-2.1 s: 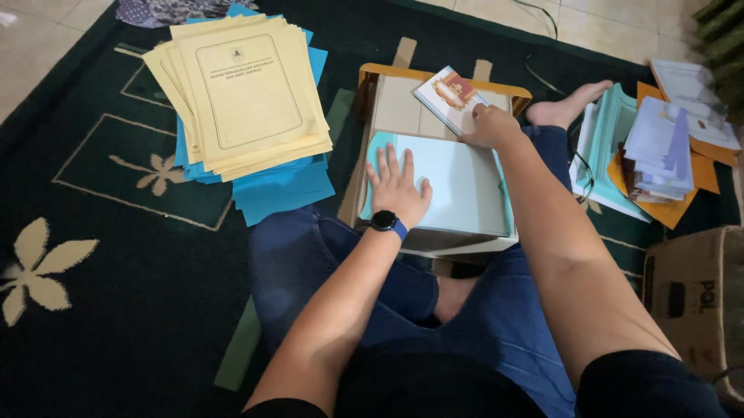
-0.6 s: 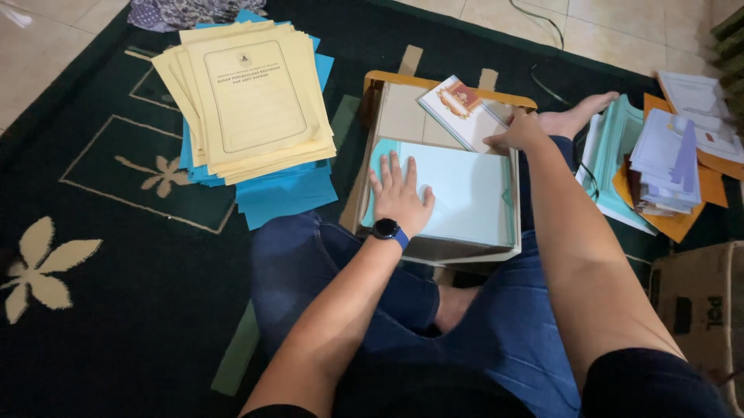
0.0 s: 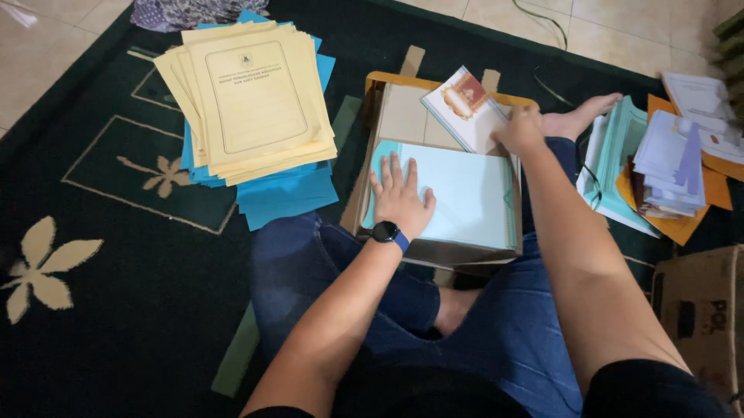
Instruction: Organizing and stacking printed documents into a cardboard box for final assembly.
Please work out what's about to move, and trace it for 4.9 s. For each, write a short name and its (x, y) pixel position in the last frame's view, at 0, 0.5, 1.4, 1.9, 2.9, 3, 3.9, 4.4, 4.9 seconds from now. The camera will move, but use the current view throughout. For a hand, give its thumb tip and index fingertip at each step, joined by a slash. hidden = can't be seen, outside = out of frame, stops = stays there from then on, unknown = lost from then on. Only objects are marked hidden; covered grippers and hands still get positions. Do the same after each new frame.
folded invitation card with red ornament and light blue inside: (467, 110) (485, 175) (489, 198) (486, 199) (487, 200) (487, 199) (480, 200) (456, 202) (456, 202)
left hand: (427, 192)/(409, 159) (412, 172)/(411, 169) (402, 172)/(385, 148) (410, 169)/(397, 163) (411, 163)/(399, 166) (411, 163)/(399, 166) (387, 181)/(385, 163) (429, 189)/(415, 159) (425, 187)/(414, 157)
right hand: (491, 136)/(511, 118) (444, 236)/(445, 216) (460, 223)/(464, 209) (466, 219)/(471, 206) (460, 216)/(473, 199) (459, 215)/(472, 199) (449, 218)/(466, 195) (443, 213)/(452, 182) (440, 191)/(453, 164)

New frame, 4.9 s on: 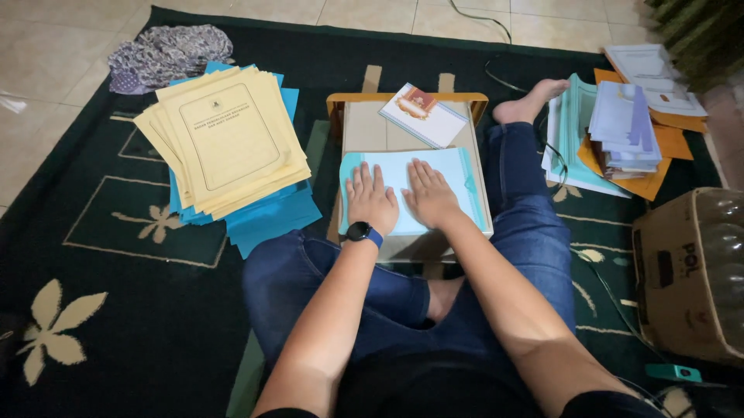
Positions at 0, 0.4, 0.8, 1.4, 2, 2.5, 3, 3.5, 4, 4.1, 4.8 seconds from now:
folded invitation card with red ornament and light blue inside: (423, 115) (423, 115) (423, 115) (422, 115) (448, 91) (407, 166) (399, 162) (388, 156) (410, 168) (416, 172) (416, 186)
left hand: (389, 190)/(375, 165) (390, 191)/(373, 167) (391, 190)/(370, 164) (387, 184)/(365, 158) (383, 187)/(366, 162) (377, 174)/(378, 170) (385, 183)/(384, 178) (379, 183)/(378, 179) (352, 177)/(361, 176) (355, 178)/(363, 176) (367, 180)/(370, 181)
right hand: (405, 191)/(412, 165) (405, 194)/(412, 167) (400, 182)/(408, 156) (415, 145)/(434, 120) (465, 123)/(462, 110) (432, 184)/(438, 163) (386, 202)/(423, 167) (385, 202)/(411, 165) (458, 189)/(465, 168) (467, 201)/(473, 177) (437, 198)/(443, 171)

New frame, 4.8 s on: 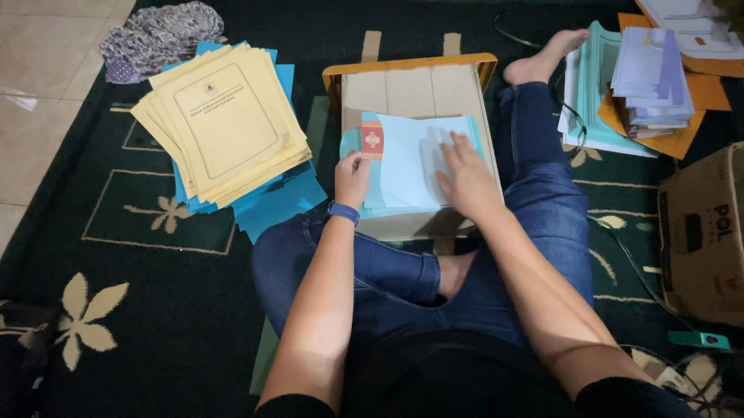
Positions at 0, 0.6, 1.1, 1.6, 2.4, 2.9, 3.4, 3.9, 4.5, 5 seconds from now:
left hand: (366, 159)/(369, 160) (385, 157)/(357, 137) (353, 168)/(338, 140) (386, 166)/(370, 139) (386, 155)/(365, 129) (396, 168)/(380, 142) (397, 170)/(377, 143) (394, 167)/(367, 142) (397, 167)/(368, 141) (396, 170)/(375, 143)
right hand: (439, 174)/(444, 144) (422, 179)/(421, 150) (422, 178)/(422, 150) (426, 195)/(425, 164) (419, 181)/(419, 151) (412, 177)/(415, 147) (404, 156)/(410, 128) (410, 179)/(415, 149) (404, 158)/(412, 129) (412, 181)/(416, 151)

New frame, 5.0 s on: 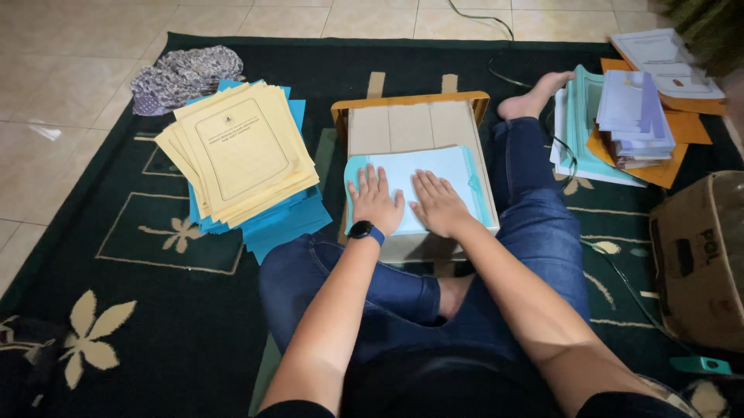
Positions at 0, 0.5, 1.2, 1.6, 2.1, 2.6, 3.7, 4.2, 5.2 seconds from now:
stack of light blue sheets with teal edges: (417, 192) (417, 192) (414, 193) (414, 193) (417, 193) (426, 170) (442, 181) (441, 179) (425, 184)
left hand: (397, 192)/(378, 168) (396, 190)/(379, 165) (375, 192)/(347, 186) (367, 189)/(342, 186) (373, 192)/(350, 188) (362, 173)/(346, 152) (377, 186)/(365, 163) (387, 206)/(372, 180) (382, 201)/(376, 184)
right hand: (413, 203)/(416, 176) (408, 189)/(414, 163) (463, 188)/(490, 169) (465, 178)/(475, 181) (460, 184)/(469, 169) (481, 175)/(496, 148) (482, 183)/(486, 168) (470, 200)/(472, 184) (463, 191)/(464, 193)

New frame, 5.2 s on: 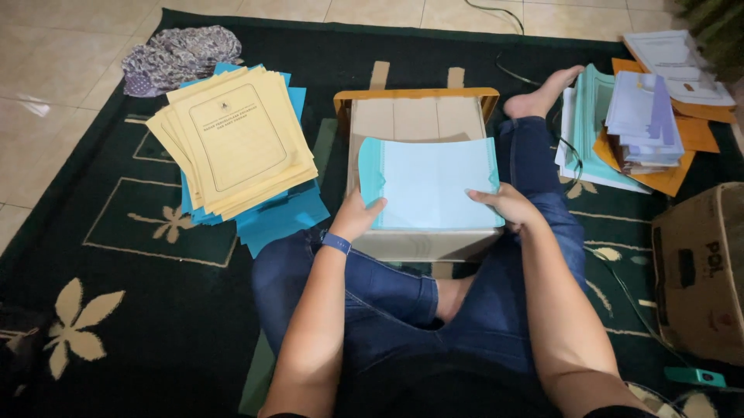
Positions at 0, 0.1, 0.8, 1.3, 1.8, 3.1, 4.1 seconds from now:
stack of light blue sheets with teal edges: (430, 183) (429, 185) (431, 184) (431, 184) (431, 185) (430, 180) (297, 134)
left hand: (384, 200)/(378, 182) (384, 200)/(377, 185) (384, 200)/(377, 186) (385, 200)/(377, 188) (384, 200)/(377, 185) (382, 199)/(371, 177) (246, 168)/(234, 154)
right hand: (470, 193)/(470, 195) (469, 193)/(468, 196) (470, 192)/(469, 197) (470, 193)/(469, 195) (469, 194)/(470, 197) (470, 193)/(474, 184) (339, 132)/(338, 114)

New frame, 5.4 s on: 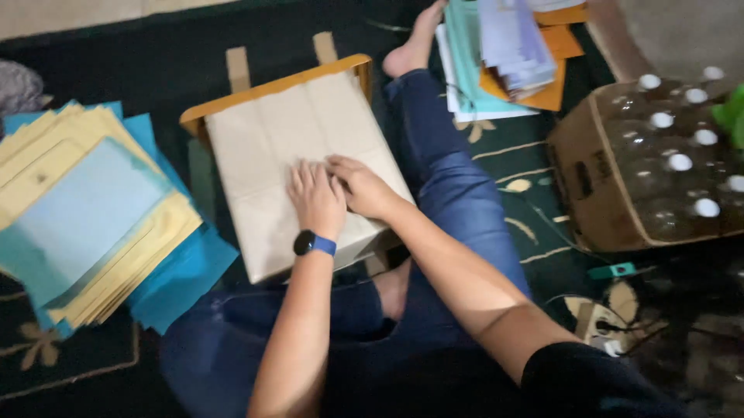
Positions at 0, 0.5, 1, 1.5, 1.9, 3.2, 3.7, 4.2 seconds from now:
stack of lavender cards: (514, 41) (514, 41) (514, 41) (514, 41) (514, 41) (536, 80) (531, 74) (524, 66)
left hand: (337, 180)/(318, 160) (348, 182)/(323, 162) (483, 125)/(482, 116) (483, 131)/(483, 128) (482, 131)/(483, 130) (487, 132)/(487, 130) (484, 134)/(486, 131) (465, 103)/(446, 103)
right hand: (337, 181)/(331, 168) (500, 101)/(492, 99) (529, 98)/(516, 93) (520, 107)/(513, 101) (521, 103)/(513, 98) (523, 76)/(512, 82) unknown

